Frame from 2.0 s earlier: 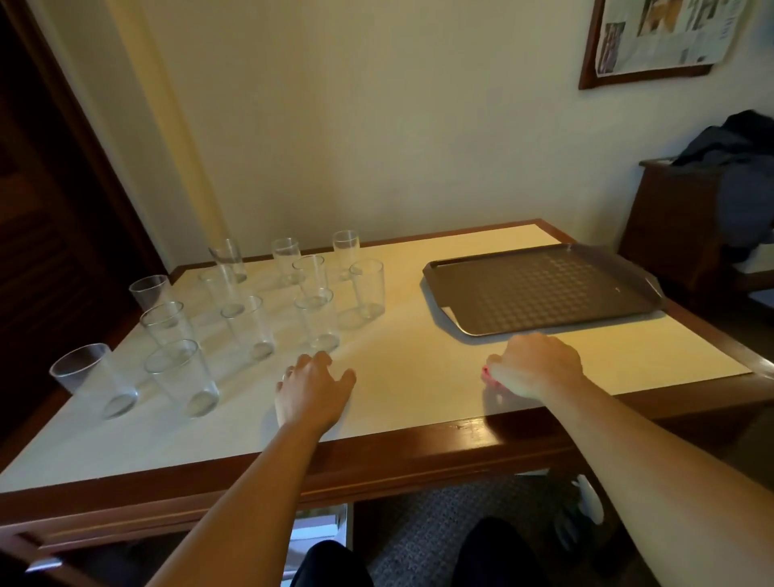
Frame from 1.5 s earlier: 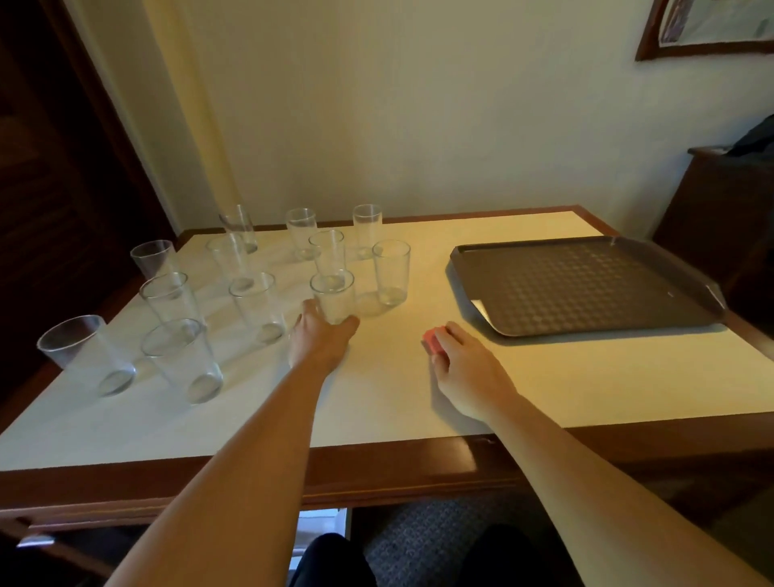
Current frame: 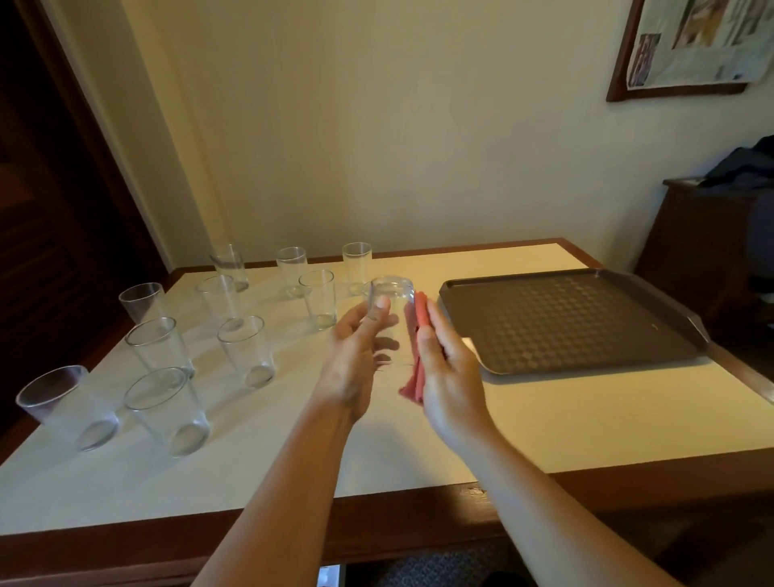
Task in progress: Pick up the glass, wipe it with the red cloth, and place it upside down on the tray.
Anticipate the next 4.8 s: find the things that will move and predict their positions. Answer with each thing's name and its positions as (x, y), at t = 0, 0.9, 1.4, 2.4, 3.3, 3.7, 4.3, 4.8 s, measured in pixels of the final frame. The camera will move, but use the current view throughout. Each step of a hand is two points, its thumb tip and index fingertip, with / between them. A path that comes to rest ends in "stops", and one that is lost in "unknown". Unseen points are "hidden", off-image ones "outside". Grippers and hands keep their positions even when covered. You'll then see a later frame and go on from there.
clear drinking glass: (393, 322) (420, 311) (432, 292) (439, 299) (420, 295) (429, 291) (419, 287) (440, 294)
red cloth: (418, 347) (446, 325) (458, 308) (472, 302) (450, 319) (459, 306) (448, 325) (473, 307)
left hand: (384, 294)/(393, 304) (410, 282)/(426, 279) (446, 283)/(430, 265) (450, 284)/(448, 269) (408, 266)/(439, 276) (418, 266)/(443, 266) (421, 255)/(437, 261) (441, 276)/(456, 266)
right hand: (423, 328)/(424, 296) (460, 299)/(464, 265) (470, 279)/(476, 245) (481, 273)/(488, 241) (459, 289)/(463, 259) (469, 273)/(473, 245) (456, 298)/(462, 262) (483, 278)/(489, 249)

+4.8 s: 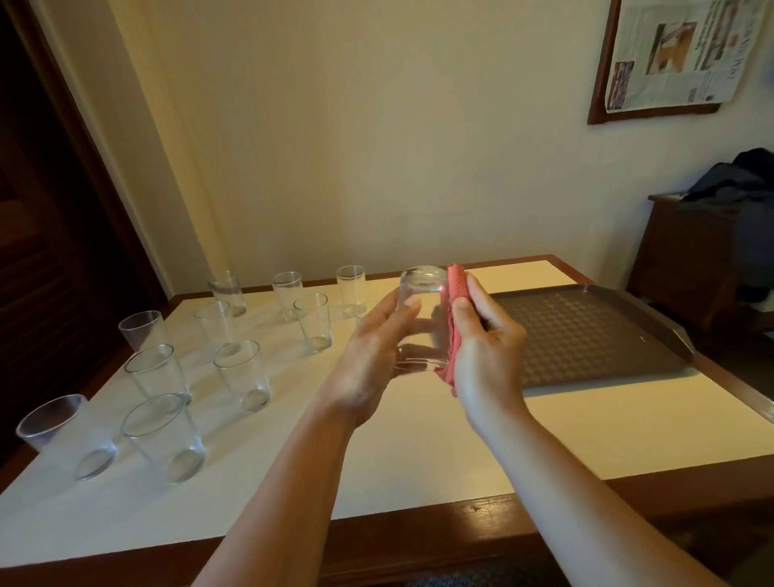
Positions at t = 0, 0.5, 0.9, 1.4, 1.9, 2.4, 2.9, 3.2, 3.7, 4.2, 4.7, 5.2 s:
clear drinking glass: (422, 316) (415, 319) (411, 314) (430, 322) (413, 311) (429, 320) (436, 315) (434, 313) (426, 309) (413, 335) (414, 345) (408, 350)
red cloth: (455, 327) (437, 354) (436, 349) (463, 328) (440, 354) (460, 337) (464, 340) (465, 322) (453, 350) (447, 331) (438, 330) (415, 337)
left hand: (423, 299)/(438, 288) (432, 297)/(427, 290) (423, 290)/(430, 285) (426, 296)/(443, 289) (424, 290)/(428, 287) (421, 289)/(446, 289) (442, 294)/(442, 287) (430, 294)/(435, 277) (436, 293)/(417, 269) (440, 352)/(420, 311) (436, 364)/(415, 316) (434, 366)/(412, 319)
right hand: (463, 299)/(469, 271) (448, 324)/(455, 290) (448, 323)/(453, 289) (473, 300)/(479, 274) (450, 326)/(458, 288) (473, 309)/(474, 276) (476, 315)/(480, 280) (477, 297)/(479, 268) (465, 320)/(469, 286) (446, 305)/(419, 289) (455, 325)/(428, 317) (435, 334)/(403, 324)

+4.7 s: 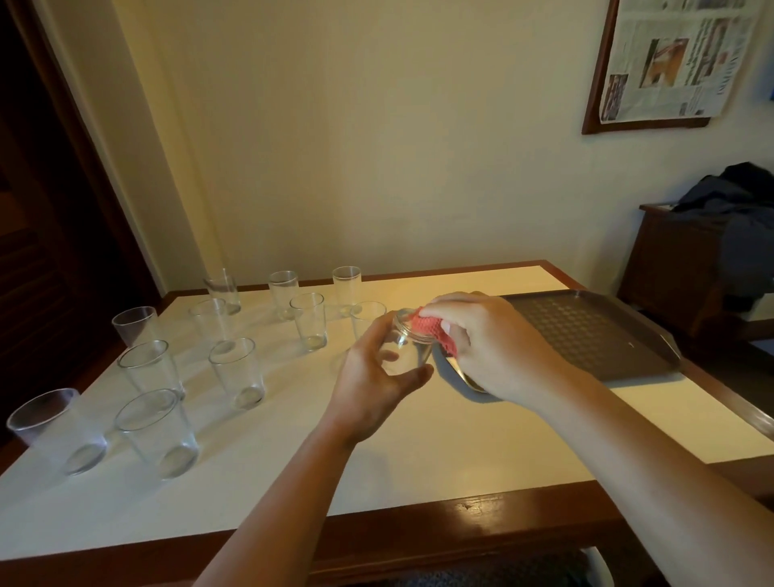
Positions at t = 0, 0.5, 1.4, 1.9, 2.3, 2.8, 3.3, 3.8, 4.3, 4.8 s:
clear drinking glass: (409, 345) (403, 350) (407, 355) (409, 361) (413, 364) (421, 361) (455, 329) (478, 321) (482, 323) (463, 293)
red cloth: (433, 330) (411, 337) (415, 341) (411, 337) (436, 346) (431, 349) (523, 376) stops
left hand: (431, 364)/(411, 317) (428, 366)/(407, 320) (432, 372)/(413, 327) (441, 374)/(421, 333) (440, 380)/(420, 336) (453, 376)/(435, 335) (474, 324)/(456, 307) (495, 321)/(468, 300) (497, 341)/(486, 297) (471, 311)/(467, 272)
right hand: (450, 326)/(424, 318) (431, 334)/(400, 324) (434, 335)/(406, 325) (431, 336)/(404, 329) (449, 338)/(424, 339) (447, 341)/(420, 335) (517, 399)/(520, 372) stops

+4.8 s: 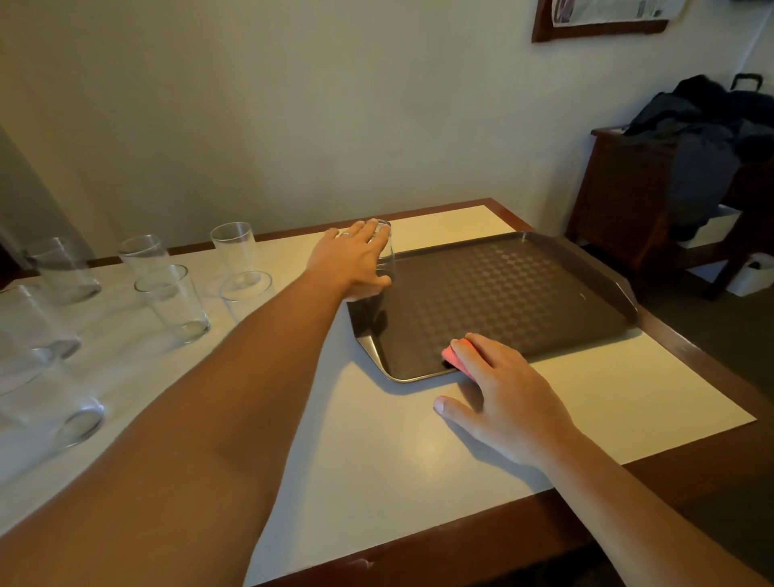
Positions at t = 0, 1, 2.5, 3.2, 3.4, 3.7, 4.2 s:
clear drinking glass: (380, 248) (362, 252) stops
clear drinking glass: (248, 299) (248, 299) (223, 339) (208, 379) (240, 396) (248, 386) (235, 373)
red cloth: (455, 356) (447, 365) (311, 422) (300, 326) (264, 347) (285, 383) (264, 409)
left hand: (392, 271)/(386, 220) (364, 347)/(353, 302) (232, 346)/(203, 322) (192, 324)/(224, 323) (218, 315)/(273, 338) (235, 333)/(278, 345) (217, 312)/(269, 313)
right hand: (439, 399)/(446, 346) (432, 395)/(436, 349) (316, 435)/(306, 401) (302, 320)/(293, 270) (262, 360)/(254, 304) (287, 324)/(273, 285) (267, 389)/(265, 332)

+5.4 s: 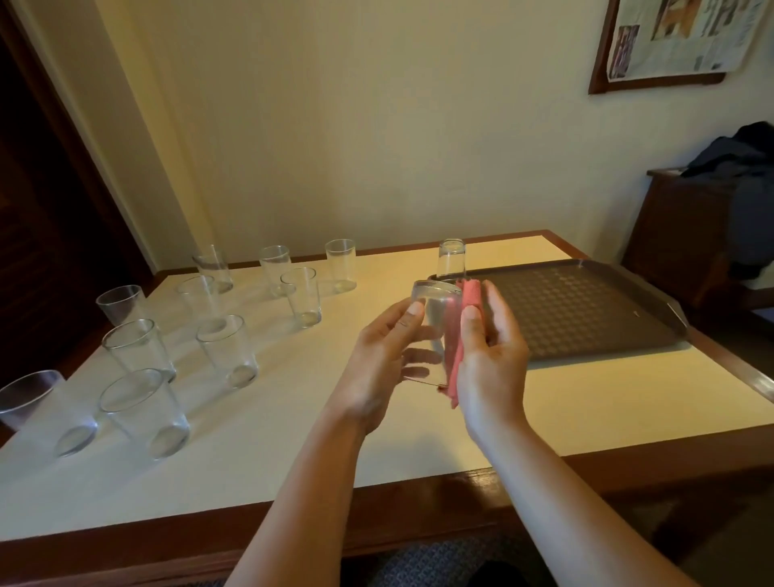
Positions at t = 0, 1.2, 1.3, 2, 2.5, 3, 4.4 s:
clear drinking glass: (432, 333) (415, 317) (428, 323) (418, 319) (428, 319) (413, 311) (420, 307)
red cloth: (464, 338) (442, 362) (457, 352) (447, 360) (461, 333) (442, 352) (451, 337)
left hand: (425, 301)/(442, 302) (427, 286)/(435, 280) (417, 291)/(445, 281) (399, 289)/(433, 286) (434, 296)/(439, 289) (417, 277)/(424, 275) (430, 278)/(437, 271)
right hand: (469, 308)/(480, 279) (450, 332)/(457, 300) (467, 320)/(472, 292) (454, 326)/(459, 295) (470, 299)/(471, 272) (449, 321)/(456, 285) (463, 308)/(467, 272)

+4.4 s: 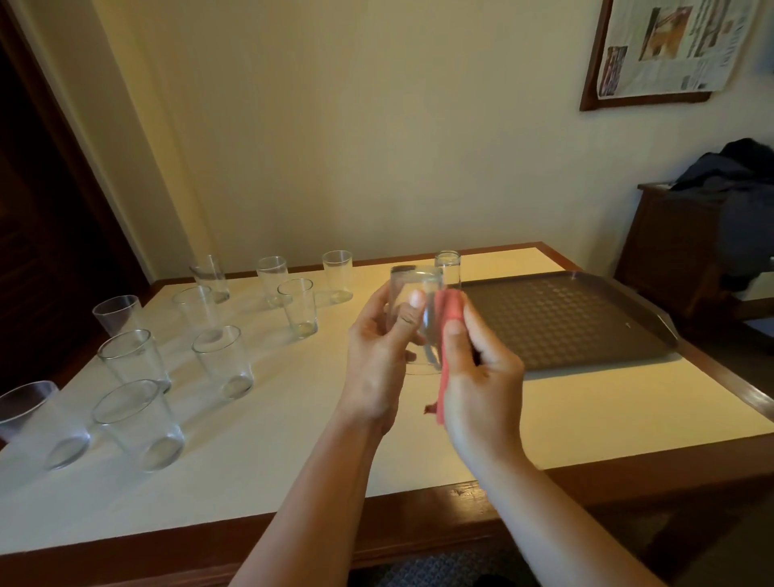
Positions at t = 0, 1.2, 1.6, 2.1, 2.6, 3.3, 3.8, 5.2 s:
clear drinking glass: (415, 320) (427, 335) (425, 334) (442, 344) (427, 325) (436, 325) (423, 320) (442, 327)
red cloth: (445, 350) (453, 381) (450, 378) (472, 357) (452, 366) (467, 344) (449, 366) (469, 357)
left hand: (424, 291)/(431, 284) (440, 314)/(447, 305) (443, 310)/(447, 301) (438, 317)/(443, 298) (441, 306)/(430, 284) (437, 307)/(445, 293) (437, 307)/(438, 279) (447, 317)/(434, 280)
right hand: (457, 321)/(460, 286) (461, 353)/(470, 319) (460, 350)/(467, 319) (481, 329)/(487, 303) (460, 335)/(470, 304) (480, 315)/(485, 284) (459, 335)/(467, 304) (478, 322)/(481, 296)

